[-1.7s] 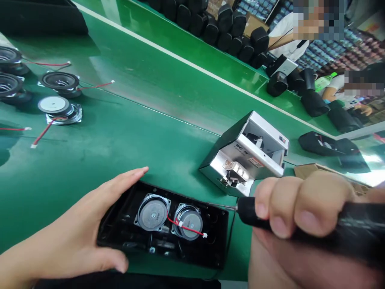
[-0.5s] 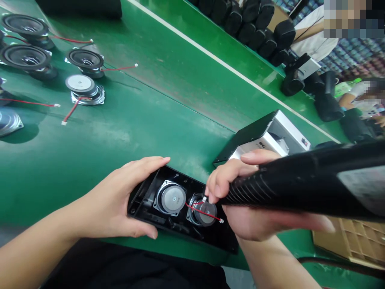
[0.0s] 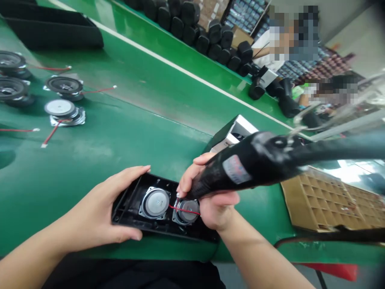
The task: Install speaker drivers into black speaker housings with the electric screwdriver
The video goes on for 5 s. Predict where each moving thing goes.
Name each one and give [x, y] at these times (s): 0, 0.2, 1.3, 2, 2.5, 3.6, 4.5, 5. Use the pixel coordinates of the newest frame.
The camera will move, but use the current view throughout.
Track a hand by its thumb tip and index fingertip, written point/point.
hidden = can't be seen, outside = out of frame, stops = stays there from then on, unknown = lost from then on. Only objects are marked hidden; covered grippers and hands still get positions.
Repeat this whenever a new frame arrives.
black electric screwdriver: [232, 169] [251, 166] [266, 235] [205, 232] [190, 269] [343, 158] hidden hidden
left hand: [143, 231]/[147, 169] [141, 228]/[145, 170] [141, 238]/[146, 170] [147, 243]/[152, 170] [146, 247]/[154, 173] [135, 207]/[154, 190] [143, 208]/[163, 198] [150, 212]/[162, 203]
right hand: [230, 204]/[196, 164] [257, 213]/[220, 156] [257, 263]/[308, 217] [194, 210]/[194, 216] [182, 261]/[171, 284] outside/[316, 136] unknown

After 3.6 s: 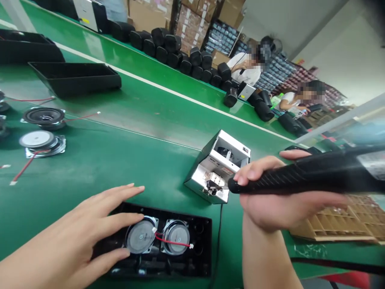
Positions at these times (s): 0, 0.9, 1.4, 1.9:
black electric screwdriver: [307, 175] hidden hidden [197, 200]
left hand: [119, 241]/[139, 218] [128, 242]/[150, 226] [135, 245]/[149, 233] [136, 246]/[148, 235]

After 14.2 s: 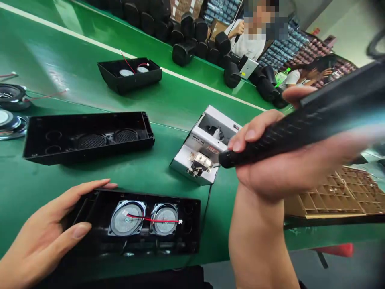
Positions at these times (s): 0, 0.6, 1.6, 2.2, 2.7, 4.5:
black electric screwdriver: [307, 120] [265, 117] hidden outside [140, 287] hidden
black speaker housing with two drivers: [137, 225] [136, 228] [139, 231] [152, 229] [154, 229] [141, 227]
left hand: [89, 212]/[102, 181] [93, 214]/[103, 184] [97, 220]/[104, 191] [127, 234]/[137, 214] [125, 233]/[136, 218] [111, 230]/[116, 191]
right hand: [350, 122]/[289, 94] [291, 107]/[241, 110] unknown

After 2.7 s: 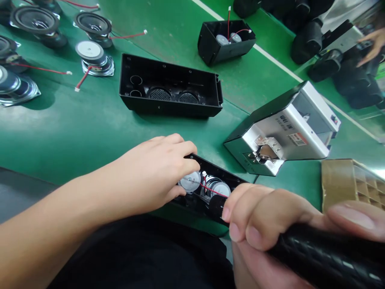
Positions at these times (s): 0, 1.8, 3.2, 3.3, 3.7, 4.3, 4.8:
black electric screwdriver: [307, 249] hidden hidden hidden hidden [264, 150] hidden
black speaker housing with two drivers: [202, 191] [194, 185] [202, 196] [201, 196] [197, 193] [192, 187] [198, 193]
left hand: [178, 185]/[190, 176] [169, 178]/[179, 146] [183, 216]/[185, 143] [183, 216]/[185, 143] [181, 213]/[181, 144] [179, 213]/[182, 147] [179, 220]/[181, 145]

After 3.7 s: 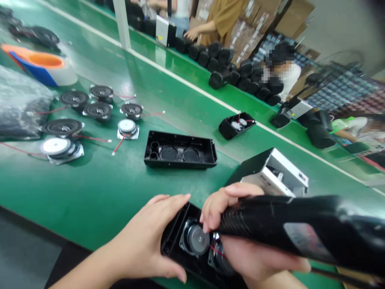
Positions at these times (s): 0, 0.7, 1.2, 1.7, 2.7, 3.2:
black electric screwdriver: [283, 226] [247, 223] [266, 225] outside outside outside
black speaker housing with two drivers: [203, 250] [198, 244] [204, 252] [206, 248] [202, 246] [196, 244]
left hand: [188, 278]/[190, 200] [185, 277]/[190, 200] [185, 287]/[189, 200] [176, 270]/[182, 196] [190, 281]/[193, 199] [192, 283]/[194, 201]
right hand: [315, 281]/[232, 196] [268, 281]/[207, 206] outside/[232, 199] outside/[334, 166] outside/[266, 250] [236, 269]/[231, 276]

